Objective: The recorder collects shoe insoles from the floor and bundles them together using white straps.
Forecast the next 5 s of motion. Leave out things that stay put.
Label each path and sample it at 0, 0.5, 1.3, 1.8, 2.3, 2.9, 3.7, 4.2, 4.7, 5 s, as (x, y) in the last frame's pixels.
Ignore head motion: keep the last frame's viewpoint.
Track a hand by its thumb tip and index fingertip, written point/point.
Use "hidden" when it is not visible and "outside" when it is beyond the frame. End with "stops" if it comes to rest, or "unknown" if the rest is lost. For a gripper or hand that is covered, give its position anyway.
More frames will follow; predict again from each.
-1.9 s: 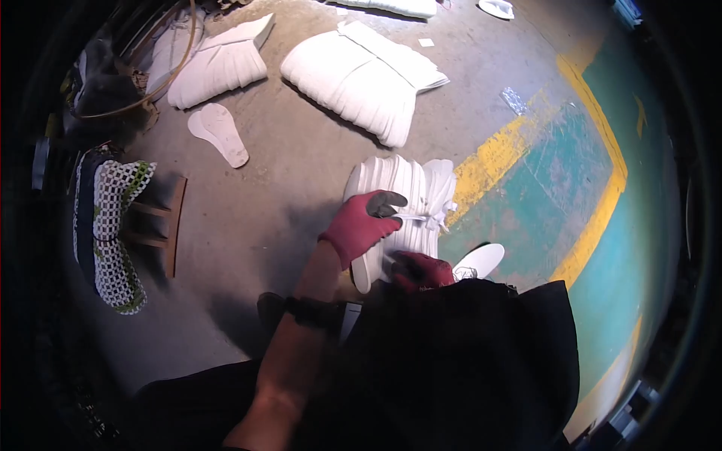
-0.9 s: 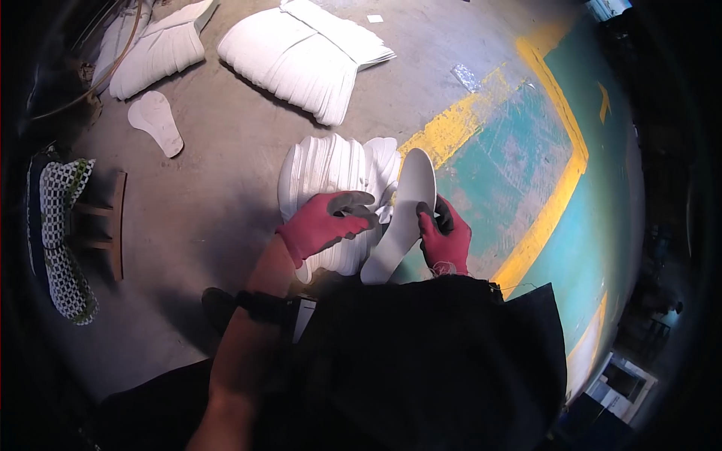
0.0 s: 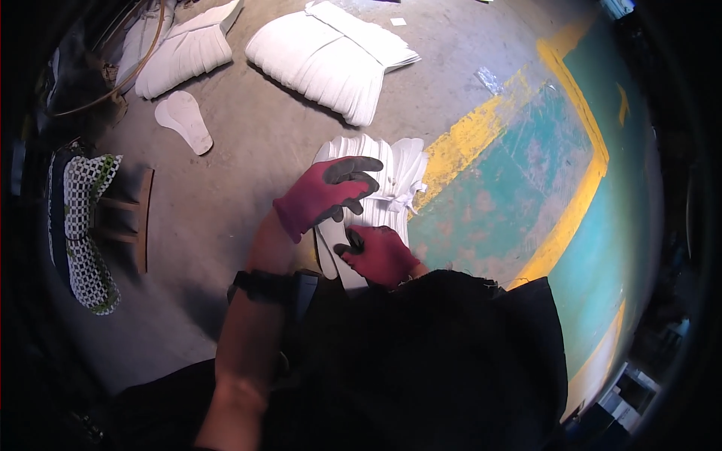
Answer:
white fabric strap: (397, 201) (391, 204) (385, 204) (418, 208) (423, 203) (412, 207) (418, 199) (420, 228) (415, 230) (421, 226)
left hand: (363, 187)/(375, 171) (344, 217)/(346, 198) (335, 208)/(335, 199) (402, 228)/(405, 187) (404, 209)/(414, 192) (404, 211)/(414, 194) (405, 213)/(416, 188) (408, 212)/(420, 195) (413, 212)/(421, 200) (414, 215)/(418, 203)
right hand: (340, 250)/(350, 242) (414, 216)/(422, 207) (424, 206)/(421, 208) (438, 194)/(435, 205) (442, 199)/(432, 195) (447, 212)/(440, 206) (424, 215)/(419, 225) (442, 253)/(442, 268) (467, 234)/(468, 229) (435, 214)/(435, 212)

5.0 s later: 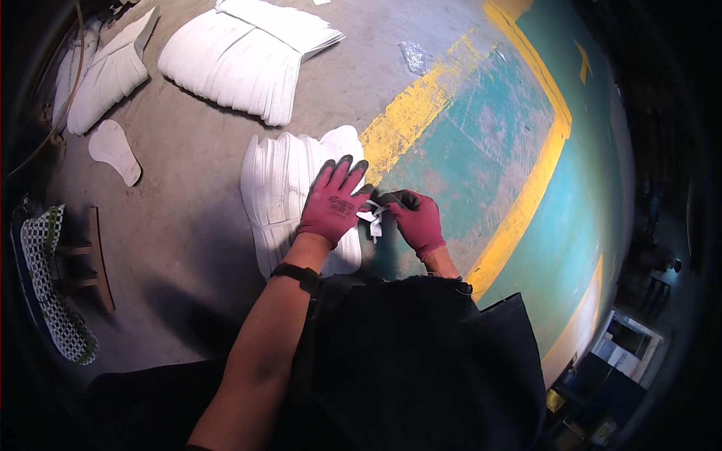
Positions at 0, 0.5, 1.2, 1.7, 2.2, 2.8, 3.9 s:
bundle of white insoles: (298, 203) (299, 202) (310, 201) (303, 205) (278, 183) (304, 203) (308, 206)
white fabric strap: (373, 219) (405, 230) (369, 181) (316, 150) (362, 133) (305, 198) (316, 198)
left hand: (364, 208)/(368, 193) (364, 202)/(361, 197) (363, 199)/(359, 186) (204, 147)/(239, 148) (406, 126)/(412, 160) (299, 220)/(300, 226) (272, 187)/(284, 185)
right hand: (386, 205)/(388, 201) (499, 241)/(485, 244) (368, 212)/(372, 184) (355, 203)/(356, 188) (296, 212)/(291, 207) (320, 243)/(315, 227) (359, 188)/(339, 200)

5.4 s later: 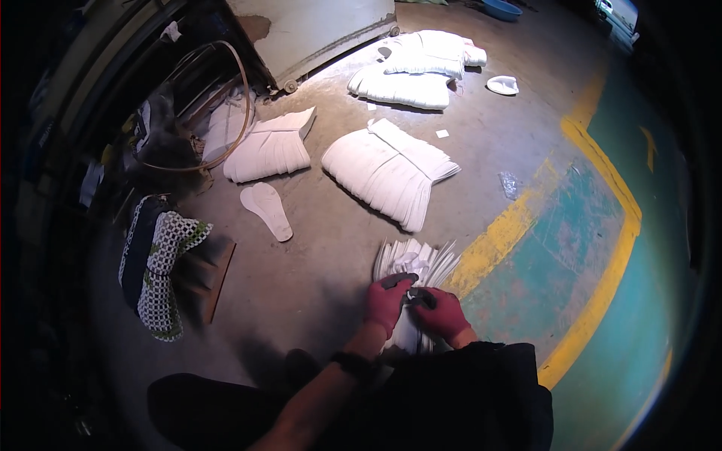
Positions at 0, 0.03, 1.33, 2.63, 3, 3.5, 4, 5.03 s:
bundle of white insoles: (413, 282) (412, 282) (410, 290) (423, 287) (426, 286) (426, 287) (426, 285) (432, 287)
white fabric strap: (410, 289) (409, 289) (404, 279) (408, 281) (408, 281) (411, 288) (413, 292) (470, 321)
left hand: (407, 281)/(412, 276) (408, 280)/(411, 276) (415, 301)/(418, 296) (384, 266)/(380, 256) (385, 265)/(382, 255) (385, 264)/(384, 257) (403, 269)/(410, 264) (424, 286)/(420, 277)
right hand: (415, 305)/(415, 291) (412, 307)/(413, 292) (426, 309)/(421, 296) (443, 302)/(455, 298) (415, 299)/(429, 300) (426, 318)/(435, 316) (434, 295)/(442, 277) (539, 311)/(531, 309)

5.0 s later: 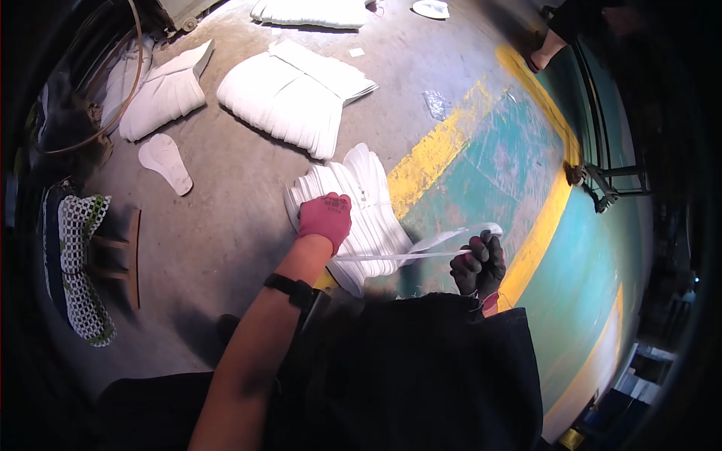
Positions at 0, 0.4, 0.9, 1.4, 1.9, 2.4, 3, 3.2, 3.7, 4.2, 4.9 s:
white fabric strap: (406, 255) (411, 210) (394, 213) (390, 224) (379, 223) (379, 211) (389, 217) (385, 217) (382, 205) (360, 221) (377, 226)
left hand: (346, 219)/(339, 210) (377, 245)/(369, 242) (374, 262)/(363, 255) (396, 261)/(383, 254) (364, 210)/(356, 224) (365, 205)/(370, 206) (361, 208)/(370, 220) (364, 230)/(370, 237) (370, 222)/(377, 219) (329, 208)/(338, 203) (374, 212)/(371, 209)
right hand: (486, 240)/(476, 238) (479, 161)/(465, 159) (398, 209)/(411, 219) (392, 213)/(390, 221) (391, 216)/(387, 208) (395, 204)/(390, 208) (412, 176)/(395, 184) (402, 172)/(395, 180) (393, 184)/(386, 184) (375, 217)/(368, 220) (386, 244)/(382, 226)

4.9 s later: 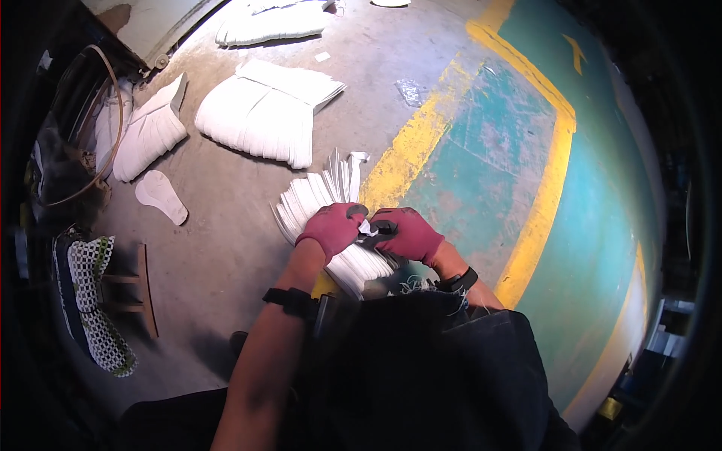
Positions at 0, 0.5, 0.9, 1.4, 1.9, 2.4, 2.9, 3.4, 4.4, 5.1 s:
bundle of white insoles: (338, 228) (336, 226) (339, 229) (327, 211) (304, 197) (546, 309) hidden hidden hidden hidden
white fabric strap: (365, 227) (356, 220) (359, 217) (335, 225) (320, 234) hidden hidden hidden hidden hidden
left hand: (359, 213)/(359, 210) (353, 215)/(360, 206) (342, 215)/(340, 204) (272, 226)/(272, 229) (286, 236)/(272, 233) (153, 418)/(161, 413) unknown
right hand: (376, 244)/(369, 226) (368, 219)/(368, 202) (389, 232)/(383, 219) (338, 262)/(358, 203) (328, 291)/(325, 233) (515, 362)/(520, 299) unknown

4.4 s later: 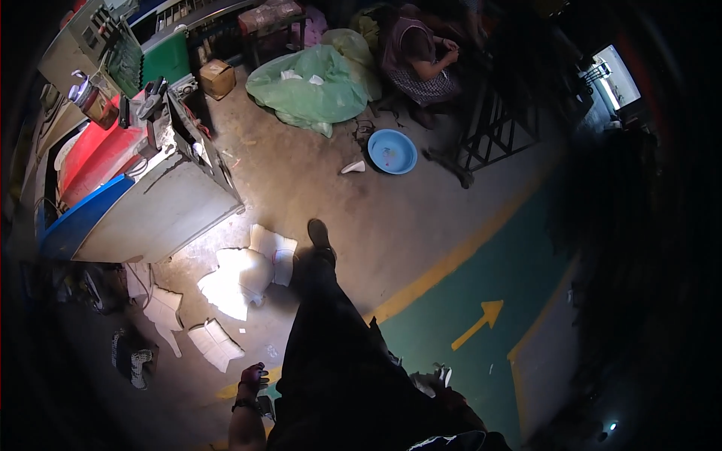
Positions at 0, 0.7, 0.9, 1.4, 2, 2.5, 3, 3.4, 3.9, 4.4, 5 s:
bundle of white insoles: (429, 382) (373, 114) (347, 81) (239, 49) (189, 50) hidden hidden hidden hidden hidden hidden
left hand: (257, 368)/(260, 370) (172, 124)/(166, 116) (190, 101)/(182, 96) (190, 87)/(173, 81) (191, 83)/(178, 79) (254, 95)/(245, 106) (420, 215)/(420, 214) (433, 236)/(432, 235) (363, 390)/(367, 390) (204, 411)/(208, 411) (209, 307)/(204, 306)
right hand: (453, 382)/(456, 369) (394, 154)/(393, 156) (370, 120)/(376, 120) (255, 75)/(261, 79) (236, 95)/(242, 96) (339, 72)/(333, 71) (289, 76)/(286, 79) (307, 128)/(307, 126) (270, 220)/(276, 216) (353, 313)/(362, 309) (274, 313)/(286, 306)

